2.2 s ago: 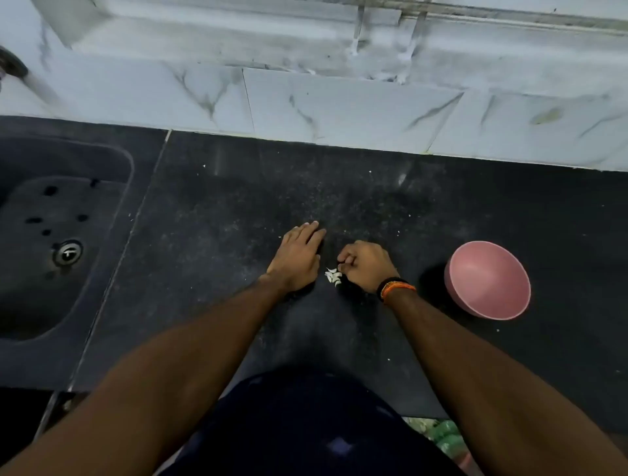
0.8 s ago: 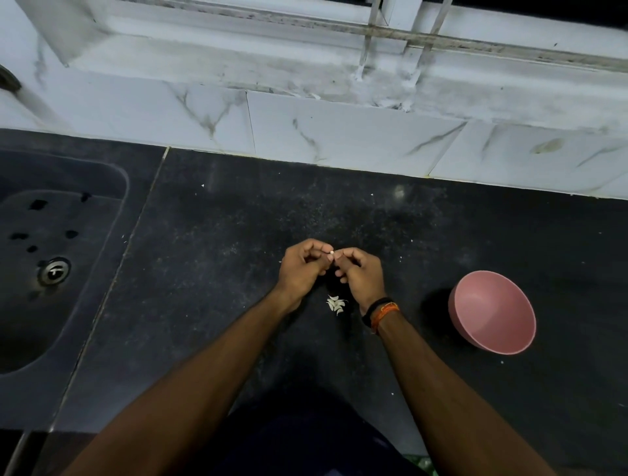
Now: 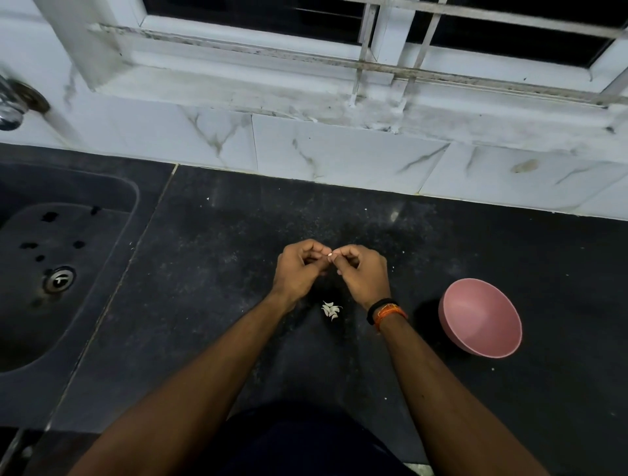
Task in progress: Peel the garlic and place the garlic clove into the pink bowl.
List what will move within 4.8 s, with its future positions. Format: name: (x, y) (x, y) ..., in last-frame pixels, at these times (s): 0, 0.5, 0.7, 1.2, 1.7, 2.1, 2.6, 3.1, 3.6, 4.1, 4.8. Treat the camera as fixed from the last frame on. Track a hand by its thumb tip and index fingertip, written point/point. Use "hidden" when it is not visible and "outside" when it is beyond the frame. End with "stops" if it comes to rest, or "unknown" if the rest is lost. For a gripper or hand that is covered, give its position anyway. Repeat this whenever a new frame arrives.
small garlic clove: (330, 256) (341, 258) (343, 258) (338, 257) (333, 261) (326, 265) (327, 266) (330, 266) stops
left hand: (329, 259)/(331, 254) (338, 263)/(340, 259) (339, 265)/(341, 259) (338, 262)/(338, 258) (330, 268)/(331, 261) stops
right hand: (336, 258)/(331, 257) (346, 260)/(344, 259) (345, 259)/(344, 260) (342, 258)/(341, 260) (342, 265)/(337, 266) (340, 276)/(334, 277) (343, 275)/(335, 270) (335, 268)/(331, 266) (335, 265)/(333, 266) (342, 270)/(339, 270) (337, 264)/(334, 264)

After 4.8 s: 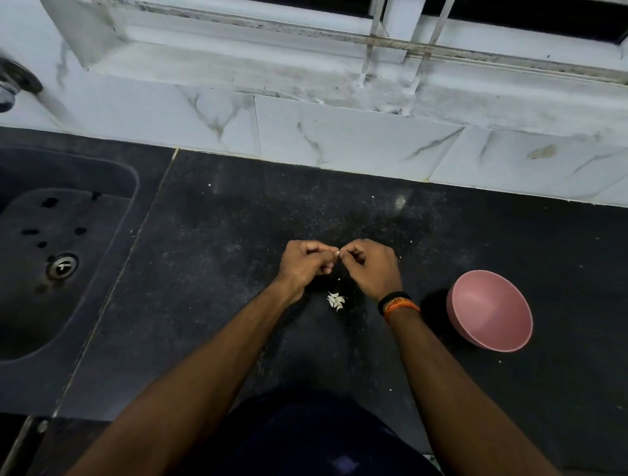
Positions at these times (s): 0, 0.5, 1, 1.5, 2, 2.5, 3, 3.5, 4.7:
small garlic clove: (338, 252) (339, 257) (340, 262) (339, 267) (340, 266) (341, 264) stops
left hand: (331, 259)/(337, 256) (331, 261)/(337, 260) (333, 267)/(338, 265) (334, 272)/(337, 264) (336, 272)/(338, 266) (337, 271)/(339, 264) (335, 268)/(340, 263) (335, 268)/(340, 263) (333, 261)/(337, 259)
right hand: (343, 255)/(340, 255) (343, 258)/(343, 261) (344, 265)/(343, 267) (346, 267)/(343, 271) (346, 267)/(343, 271) (346, 265)/(341, 269) (344, 274)/(346, 274) (346, 267)/(348, 267) (343, 265)/(338, 264)

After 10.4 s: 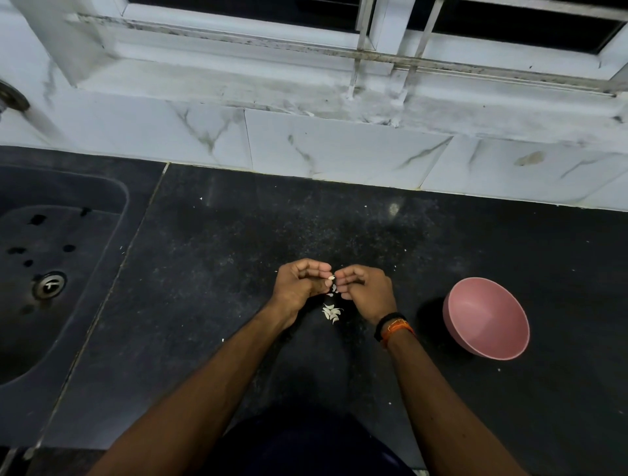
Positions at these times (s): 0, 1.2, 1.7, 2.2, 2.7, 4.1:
small garlic clove: (331, 278) (355, 275) (360, 280) hidden hidden (465, 321)
left hand: (329, 286)/(328, 271) (329, 286)/(328, 272) (336, 284)/(336, 276) (417, 298)/(425, 297) (423, 305)/(434, 305) (312, 293)/(321, 283)
right hand: (351, 288)/(337, 279) (357, 275)/(350, 277) (364, 278)/(357, 283) (458, 297)/(448, 306) (467, 316)/(463, 325) (337, 309)/(332, 310)

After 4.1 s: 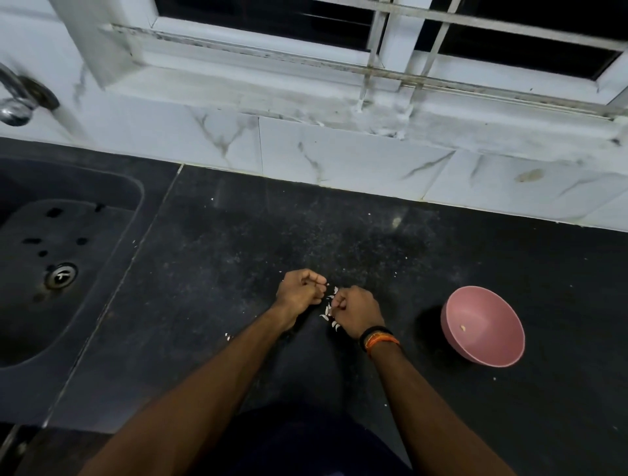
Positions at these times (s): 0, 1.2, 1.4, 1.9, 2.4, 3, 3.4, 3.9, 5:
small garlic clove: (331, 310) (342, 269) (343, 271) (341, 280) (335, 285) (329, 287) (331, 284) (331, 278) (335, 280)
left hand: (313, 294)/(322, 285) (336, 275)/(338, 272) (338, 276)/(340, 274) (338, 285)/(338, 281) (333, 290)/(333, 286) (327, 292)/(326, 288) (327, 290)/(329, 285) (327, 287)/(330, 282) (333, 286)/(335, 278)
right hand: (337, 310)/(332, 311) (346, 272)/(343, 272) (350, 275)/(343, 274) (347, 281)/(342, 283) (343, 287)/(337, 290) (336, 290)/(331, 294) (339, 287)/(333, 291) (336, 281)/(332, 279) (339, 282)/(337, 284)

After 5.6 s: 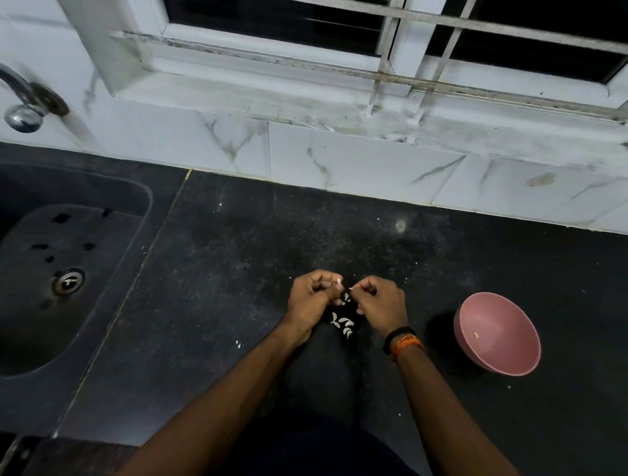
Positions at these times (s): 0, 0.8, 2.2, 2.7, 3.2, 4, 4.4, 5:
small garlic clove: (339, 282) (352, 287) (349, 294) (342, 287) stops
left hand: (339, 291)/(341, 284) (349, 289)/(357, 284) (345, 302)/(356, 295) (338, 296)/(341, 288) stops

